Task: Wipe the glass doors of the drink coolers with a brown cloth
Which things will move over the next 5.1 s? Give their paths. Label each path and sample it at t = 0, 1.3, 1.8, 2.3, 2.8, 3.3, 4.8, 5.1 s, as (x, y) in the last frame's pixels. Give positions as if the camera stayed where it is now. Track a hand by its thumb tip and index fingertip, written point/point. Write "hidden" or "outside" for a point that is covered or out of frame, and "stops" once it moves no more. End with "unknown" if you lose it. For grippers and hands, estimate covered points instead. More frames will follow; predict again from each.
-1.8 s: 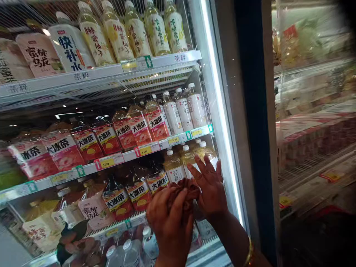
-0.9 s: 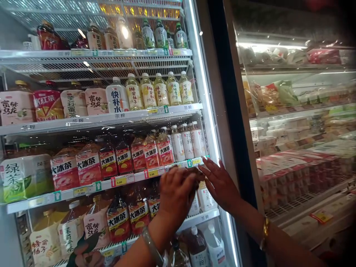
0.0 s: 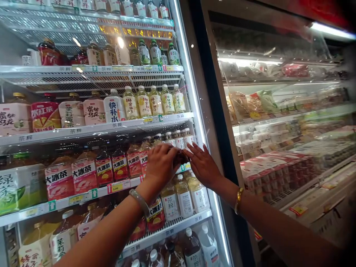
brown cloth: (180, 157) (182, 146) (164, 125) (154, 126) (131, 125) (109, 131) (46, 141) (52, 132)
left hand: (177, 160)/(178, 152) (180, 139)/(176, 127) (151, 124)/(150, 107) (142, 125)/(139, 108) (120, 129)/(119, 110) (97, 133)/(94, 114) (47, 150)/(44, 128) (30, 155)/(24, 132)
right hand: (190, 162)/(182, 151) (179, 157)/(173, 145) (160, 131)/(156, 125) (151, 139)/(144, 128) (125, 131)/(121, 125) (104, 141)/(100, 134) (37, 147)/(41, 145) (40, 145)/(48, 143)

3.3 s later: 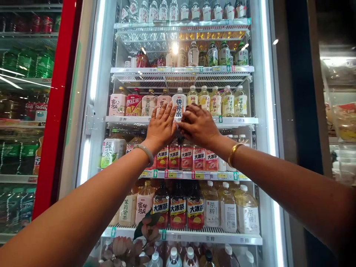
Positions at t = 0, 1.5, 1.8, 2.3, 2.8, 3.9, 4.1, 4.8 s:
brown cloth: (187, 122) (145, 121) (150, 115) hidden hidden hidden hidden (137, 154)
left hand: (175, 122)/(176, 106) (142, 129)/(143, 112) (133, 129)/(132, 113) (122, 133)/(122, 118) (111, 143)/(111, 126) (105, 172)/(101, 155) (104, 176)/(102, 158) (126, 176)/(126, 158)
right hand: (182, 130)/(179, 123) (141, 125)/(141, 124) (144, 124)/(145, 123) (130, 132)/(122, 126) (115, 137)/(112, 128) (100, 168)/(99, 165) (104, 178)/(104, 176) (136, 162)/(134, 158)

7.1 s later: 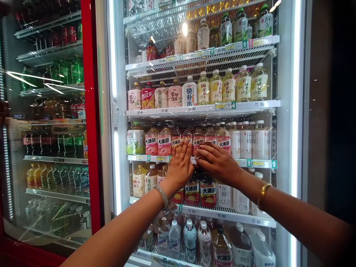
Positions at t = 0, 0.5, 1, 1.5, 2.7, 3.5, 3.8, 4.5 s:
brown cloth: (202, 156) (210, 154) (222, 156) (230, 154) (269, 153) (266, 179) (281, 184) (235, 193)
left hand: (190, 162)/(191, 144) (199, 162)/(199, 142) (207, 165)/(209, 145) (213, 162)/(214, 143) (236, 166)/(241, 144) (248, 185)/(252, 164) (242, 197)/(246, 176) (216, 199)/(218, 182)
right hand: (201, 164)/(198, 160) (208, 163)/(203, 158) (220, 165)/(216, 162) (226, 162)/(221, 158) (261, 157)/(259, 151) (265, 187)/(260, 181) (274, 187)/(273, 179) (229, 199)/(225, 192)

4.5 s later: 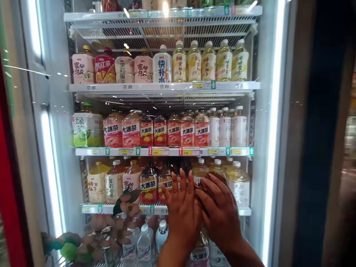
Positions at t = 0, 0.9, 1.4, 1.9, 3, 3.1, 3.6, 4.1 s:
brown cloth: (211, 188) hidden hidden hidden (214, 196) (207, 199) (181, 201) (175, 200)
left hand: (189, 198)/(191, 176) (188, 207)/(187, 178) (190, 207)/(185, 179) (191, 204)/(183, 179) (207, 228)/(193, 191) (211, 241)/(197, 196) (187, 205)/(181, 191) (180, 201)/(176, 192)

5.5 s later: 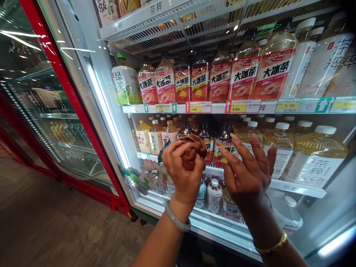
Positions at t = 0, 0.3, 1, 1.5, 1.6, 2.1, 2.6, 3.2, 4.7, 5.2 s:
brown cloth: (192, 150) (214, 163) (201, 155) (207, 158) (217, 167) (222, 165) (229, 169) (229, 169) (225, 166) (219, 159)
left hand: (196, 154)/(191, 146) (217, 167)/(216, 159) (205, 160)/(201, 151) (210, 164)/(208, 155) (218, 168)/(216, 160) (222, 169)/(224, 161) (229, 169)/(231, 159) (229, 170)/(231, 161) (220, 167)/(222, 158) (218, 164)/(219, 154)
right hand: (229, 160)/(221, 149) (230, 161)/(224, 150) (228, 161)/(221, 152) (229, 161)/(222, 151) (231, 161)/(224, 150) (237, 155)/(235, 141) (235, 157)/(232, 145) (235, 157)/(230, 146) (236, 157)/(230, 147) (238, 157)/(233, 143)

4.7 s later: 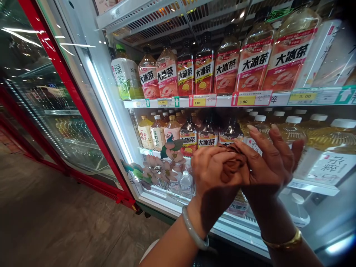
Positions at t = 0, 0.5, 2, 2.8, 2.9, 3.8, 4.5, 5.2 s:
brown cloth: (231, 162) (225, 155) (222, 140) (209, 136) (227, 140) (263, 146) (235, 137) (253, 145)
left hand: (226, 163)/(228, 153) (223, 160)/(225, 150) (223, 146)/(224, 134) (212, 140)/(211, 130) (227, 146)/(227, 134) (264, 151)/(269, 139) (237, 142)/(239, 130) (256, 152)/(258, 139)
right hand: (242, 153)/(236, 142) (244, 152)/(240, 138) (243, 152)/(242, 137) (271, 150)/(276, 127) (280, 148)/(297, 121) (283, 153)/(285, 132) (277, 153)/(281, 132) (278, 152)/(282, 131)

